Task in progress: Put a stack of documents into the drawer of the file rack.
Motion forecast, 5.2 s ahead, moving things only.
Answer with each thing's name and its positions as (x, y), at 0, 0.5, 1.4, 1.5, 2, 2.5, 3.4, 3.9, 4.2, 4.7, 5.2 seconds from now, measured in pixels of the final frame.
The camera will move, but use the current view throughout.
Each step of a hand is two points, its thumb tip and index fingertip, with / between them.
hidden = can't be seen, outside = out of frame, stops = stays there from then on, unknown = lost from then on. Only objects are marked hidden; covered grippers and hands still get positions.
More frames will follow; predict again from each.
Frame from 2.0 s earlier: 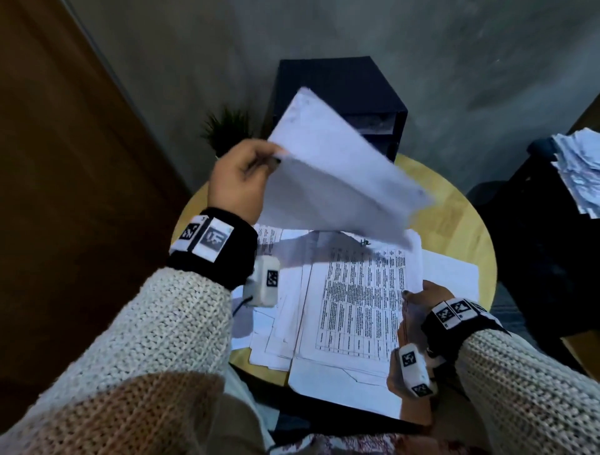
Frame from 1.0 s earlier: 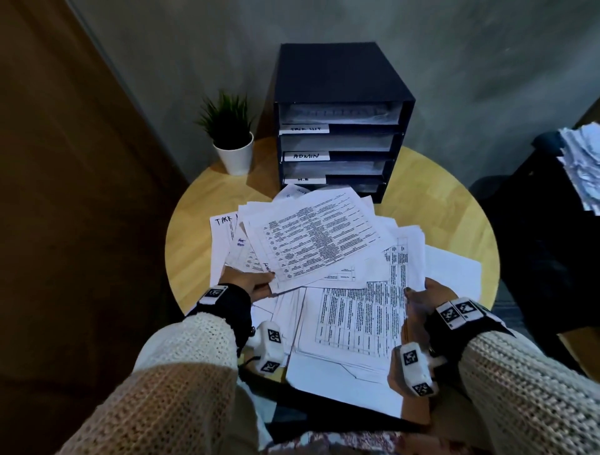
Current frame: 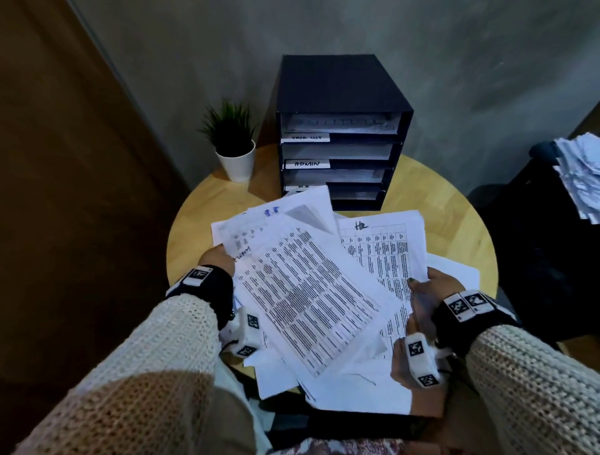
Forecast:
stack of printed documents marked HR: (384, 267) (392, 246) (374, 299) (378, 293) (384, 263) (352, 260) (341, 248) (341, 238) (340, 243) (341, 273) (347, 260)
printed sheets marked Security: (307, 296) (347, 321) (289, 294) (290, 286) (273, 287) (282, 320) stops
left hand: (226, 255)/(225, 253) (282, 255)/(286, 242) (232, 225)/(249, 216) (230, 224)/(241, 222) (246, 251)/(250, 243) (317, 211)/(304, 158) (275, 237)/(271, 219) (271, 245)/(260, 230) (260, 232)/(262, 213) (265, 225)/(255, 205) (298, 257)/(295, 241)
right hand: (410, 286)/(409, 276) (408, 272)/(404, 268) (420, 282)/(422, 280) (433, 278)/(432, 276) (441, 252)/(441, 264) (381, 202)/(382, 197) (412, 228)/(420, 226) (409, 213)/(416, 201) (415, 218)/(414, 201) (401, 250)/(400, 249) (403, 267)/(405, 266)

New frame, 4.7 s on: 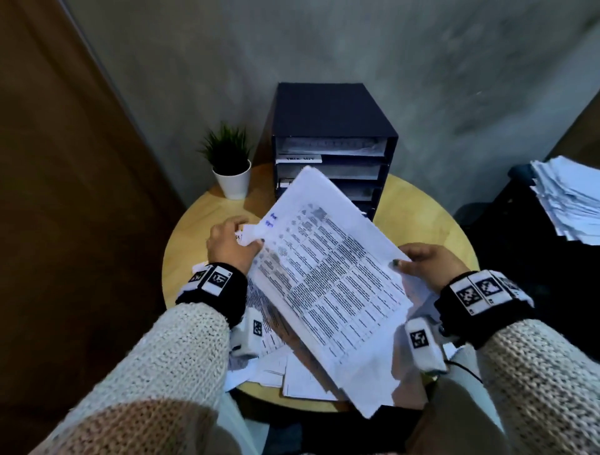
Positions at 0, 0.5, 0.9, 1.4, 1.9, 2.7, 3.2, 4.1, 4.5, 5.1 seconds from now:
stack of printed documents marked HR: (333, 286) (339, 274) (334, 238) (326, 213) (333, 193) stops
printed sheets marked Security: (262, 333) (262, 333) (262, 333) (262, 333) (262, 333) (262, 333) (264, 296) (272, 306) (275, 310) (292, 327)
left hand: (261, 241)/(250, 222) (292, 272)/(289, 257) (297, 257)/(297, 254) (288, 225)/(290, 215) (302, 202)/(305, 197) (292, 239)/(297, 234) (312, 326)/(308, 306) unknown
right hand: (389, 265)/(388, 263) (392, 281)/(394, 280) (376, 246)/(378, 246) (362, 231)/(364, 230) (358, 204)/(363, 201) (352, 247)/(349, 245) (355, 308)/(352, 308) (384, 307)/(398, 296) unknown

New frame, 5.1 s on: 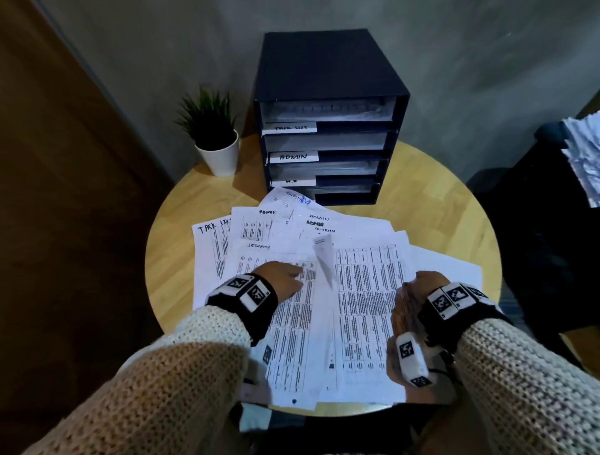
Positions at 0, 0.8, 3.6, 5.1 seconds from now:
printed sheets marked Security: (286, 324) (281, 316) (341, 308) (344, 307)
left hand: (299, 280)/(300, 266) (250, 265)/(228, 254) (212, 231)/(219, 257) (226, 253)/(204, 246)
right hand: (402, 292)/(406, 282) (403, 280)/(408, 283) (395, 280)/(403, 293) (397, 282)/(406, 286)

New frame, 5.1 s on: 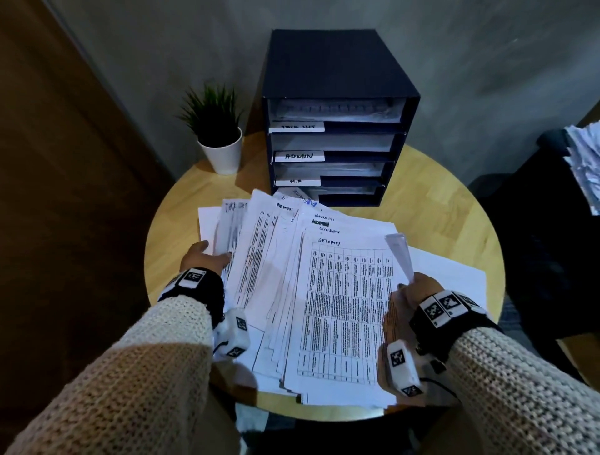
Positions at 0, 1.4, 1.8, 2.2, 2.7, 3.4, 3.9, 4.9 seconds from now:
printed sheets marked Security: (347, 310) (347, 312) (345, 310) (345, 310) (347, 308) (336, 375) (329, 386) hidden
printed sheet with blue scribbled heading: (295, 195) (286, 214) (272, 216) (264, 216) (242, 187) (338, 262) (334, 291) (345, 311)
left hand: (228, 252)/(205, 244) (259, 256)/(242, 242) (255, 249)/(238, 237) (250, 232)/(245, 241) (178, 167)/(193, 156) (273, 277)/(267, 262) (286, 275)/(270, 263) (255, 273)/(262, 272)
right hand: (401, 285)/(410, 289) (400, 284)/(405, 288) (401, 284)/(408, 286) (398, 283)/(409, 288) (406, 288)/(413, 296) (409, 275)/(411, 291) (373, 267)/(382, 278) (399, 299)/(399, 289)

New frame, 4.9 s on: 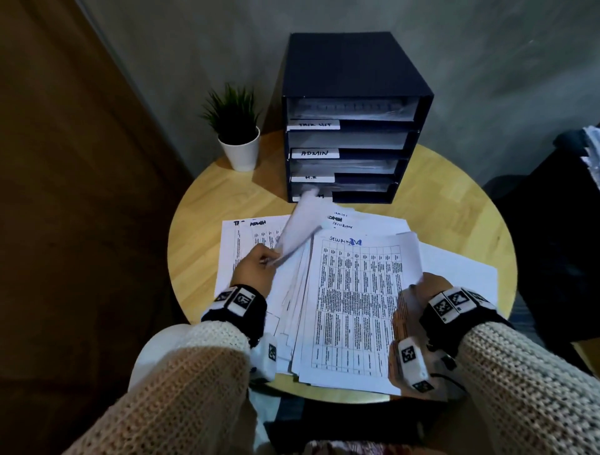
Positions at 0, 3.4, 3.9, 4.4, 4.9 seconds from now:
printed sheet with blue scribbled heading: (356, 305) (394, 311) (388, 307) stops
left hand: (271, 263)/(278, 262) (348, 259)/(364, 263) (339, 261)/(311, 253) (344, 258)/(346, 271) (339, 251)/(335, 275)
right hand: (410, 292)/(410, 283) (439, 300)/(446, 295) (448, 293)/(444, 303) (441, 299)/(444, 290) (446, 284)/(441, 290)

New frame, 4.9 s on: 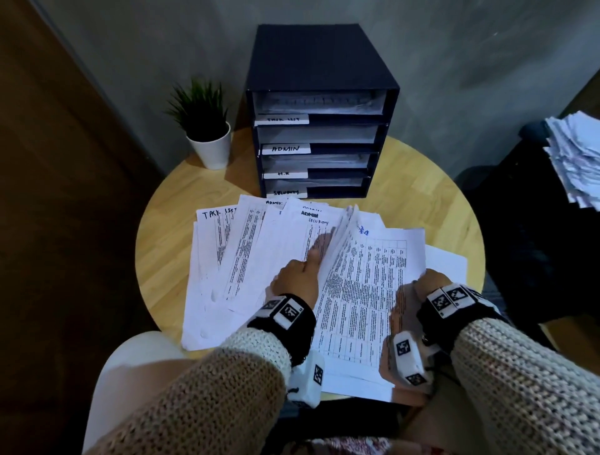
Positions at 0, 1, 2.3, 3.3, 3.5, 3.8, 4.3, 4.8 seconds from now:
printed sheet with blue scribbled heading: (364, 300) (355, 301) (393, 251) hidden hidden hidden hidden hidden
printed sheet with table: (314, 230) (306, 236) (318, 227) (353, 300) stops
left hand: (312, 248)/(310, 271) (312, 262)/(278, 253) (259, 204)/(254, 198) (317, 258)/(314, 264) (318, 252)/(288, 246) (304, 254)/(300, 266) (308, 262)/(292, 242) (298, 253)/(291, 248)
right hand: (417, 276)/(413, 282) (400, 285)/(411, 278) (399, 251)/(402, 252) (394, 286)/(404, 278) stops

